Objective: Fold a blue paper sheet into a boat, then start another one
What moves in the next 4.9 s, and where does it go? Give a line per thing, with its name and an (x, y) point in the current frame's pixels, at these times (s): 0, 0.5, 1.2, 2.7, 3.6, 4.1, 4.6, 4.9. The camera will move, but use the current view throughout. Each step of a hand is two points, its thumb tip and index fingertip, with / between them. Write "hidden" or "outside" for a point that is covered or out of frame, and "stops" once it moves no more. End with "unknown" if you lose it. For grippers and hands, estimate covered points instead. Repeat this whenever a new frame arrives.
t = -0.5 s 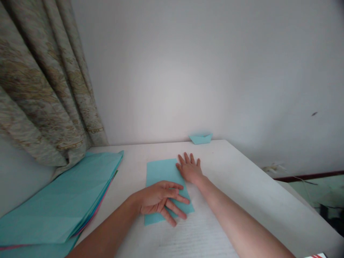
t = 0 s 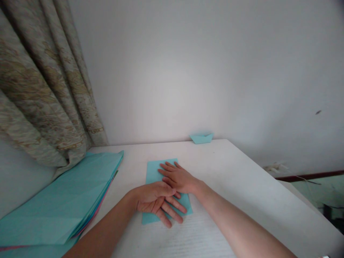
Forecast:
light blue paper sheet: (166, 186) (166, 187) (164, 187) (164, 165) (166, 161) (165, 168) (164, 169) (166, 163)
left hand: (176, 190)/(182, 200) (176, 191)/(182, 204) (175, 194)/(181, 207) (154, 158)/(152, 158) (154, 161)/(155, 160) (149, 159)/(150, 160) (156, 161)/(154, 156) (159, 163)/(159, 161)
right hand: (164, 180)/(158, 171) (164, 176)/(157, 168) (172, 167)/(173, 156) (174, 160)/(173, 161) (177, 161)/(176, 161) (179, 162)/(176, 159) (179, 161)/(176, 160) (176, 160)/(175, 151)

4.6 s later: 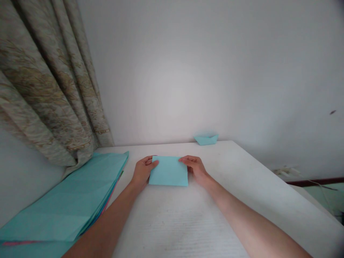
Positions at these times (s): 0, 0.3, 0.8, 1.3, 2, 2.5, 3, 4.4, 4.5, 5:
light blue paper sheet: (169, 171) (170, 164) (169, 157) (172, 156) (172, 158) (170, 154) (174, 163) (168, 214) (169, 215) (170, 211)
left hand: (161, 162)/(159, 157) (164, 164)/(164, 162) (165, 165)/(164, 164) (171, 170)/(171, 170) (174, 176)/(172, 176) (173, 172)/(172, 174) (167, 166)/(170, 173) (169, 175)/(164, 183) stops
right hand: (183, 162)/(180, 162) (180, 161)/(180, 153) (182, 158)/(182, 158) (175, 163)/(175, 162) (182, 158)/(184, 160) (171, 168)/(172, 171) (186, 155)/(186, 158) (169, 181)/(174, 181) (169, 181)/(174, 181) (169, 176)/(172, 179)

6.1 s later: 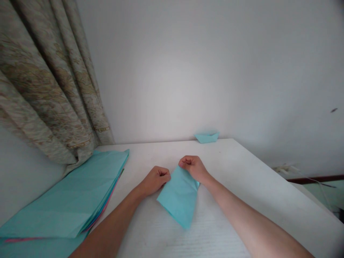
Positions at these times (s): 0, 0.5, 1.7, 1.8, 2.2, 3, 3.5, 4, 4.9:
light blue paper sheet: (181, 195) (184, 176) (173, 179) (173, 178) (172, 179) (173, 178) (172, 177) (166, 177) (167, 178)
left hand: (171, 178)/(164, 183) (166, 175)/(161, 179) (176, 190)/(170, 164) (176, 191)/(171, 164) unknown
right hand: (179, 164)/(180, 167) (189, 152)/(190, 154) (173, 172)/(173, 160) (172, 173)/(172, 160) (170, 176)/(171, 162) (170, 177)/(184, 153) (175, 176)/(186, 152) (172, 174)/(185, 154) (175, 181)/(184, 154)

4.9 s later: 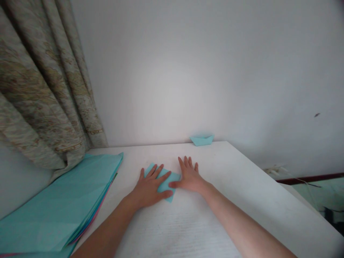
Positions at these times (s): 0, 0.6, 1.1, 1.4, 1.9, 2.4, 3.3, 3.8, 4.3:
light blue paper sheet: (162, 182) (162, 176) (164, 174) (161, 184) (158, 184) (160, 188) stops
left hand: (172, 193)/(171, 173) (161, 181)/(167, 174) (166, 185)/(168, 172) (167, 188)/(167, 175) (168, 185)/(166, 169) (171, 191)/(167, 168) (172, 196)/(170, 170) (170, 192)/(167, 168) unknown
right hand: (170, 184)/(180, 157) (171, 180)/(174, 173) (169, 186)/(170, 166) (164, 200)/(162, 183) (170, 179)/(167, 173) (167, 186)/(164, 178) (167, 184)/(166, 167) stops

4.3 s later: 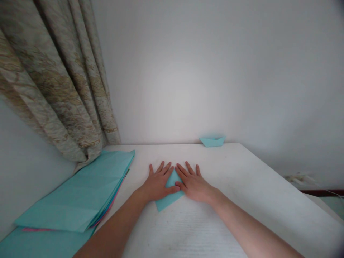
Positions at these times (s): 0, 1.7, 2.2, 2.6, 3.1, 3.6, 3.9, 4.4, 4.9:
light blue paper sheet: (169, 187) (172, 187) (172, 186) (172, 186) (172, 183) (176, 182) (177, 187) (173, 177) (167, 174)

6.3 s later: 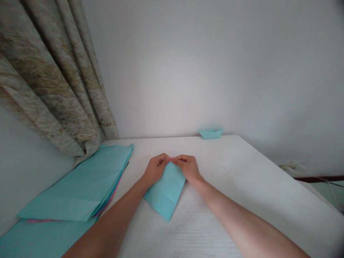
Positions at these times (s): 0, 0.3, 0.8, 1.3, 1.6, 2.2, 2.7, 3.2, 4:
light blue paper sheet: (167, 188) (166, 182) (167, 171) (167, 164) (163, 159) (159, 153) (170, 166) (166, 159) (164, 152)
left hand: (170, 158)/(169, 165) (167, 154)/(166, 161) (163, 151)/(161, 160) (170, 158)/(168, 159) (164, 152)/(162, 154) (156, 148)/(156, 153) (171, 158)/(169, 164) (164, 152)/(165, 156) (160, 149)/(159, 156)
right hand: (171, 159)/(173, 163) (174, 156)/(175, 161) (176, 153)/(178, 159) (175, 156)/(177, 160) (171, 160)/(173, 163) (171, 161)/(172, 163) (180, 151)/(180, 156) (172, 161)/(173, 163) (167, 167)/(169, 167)

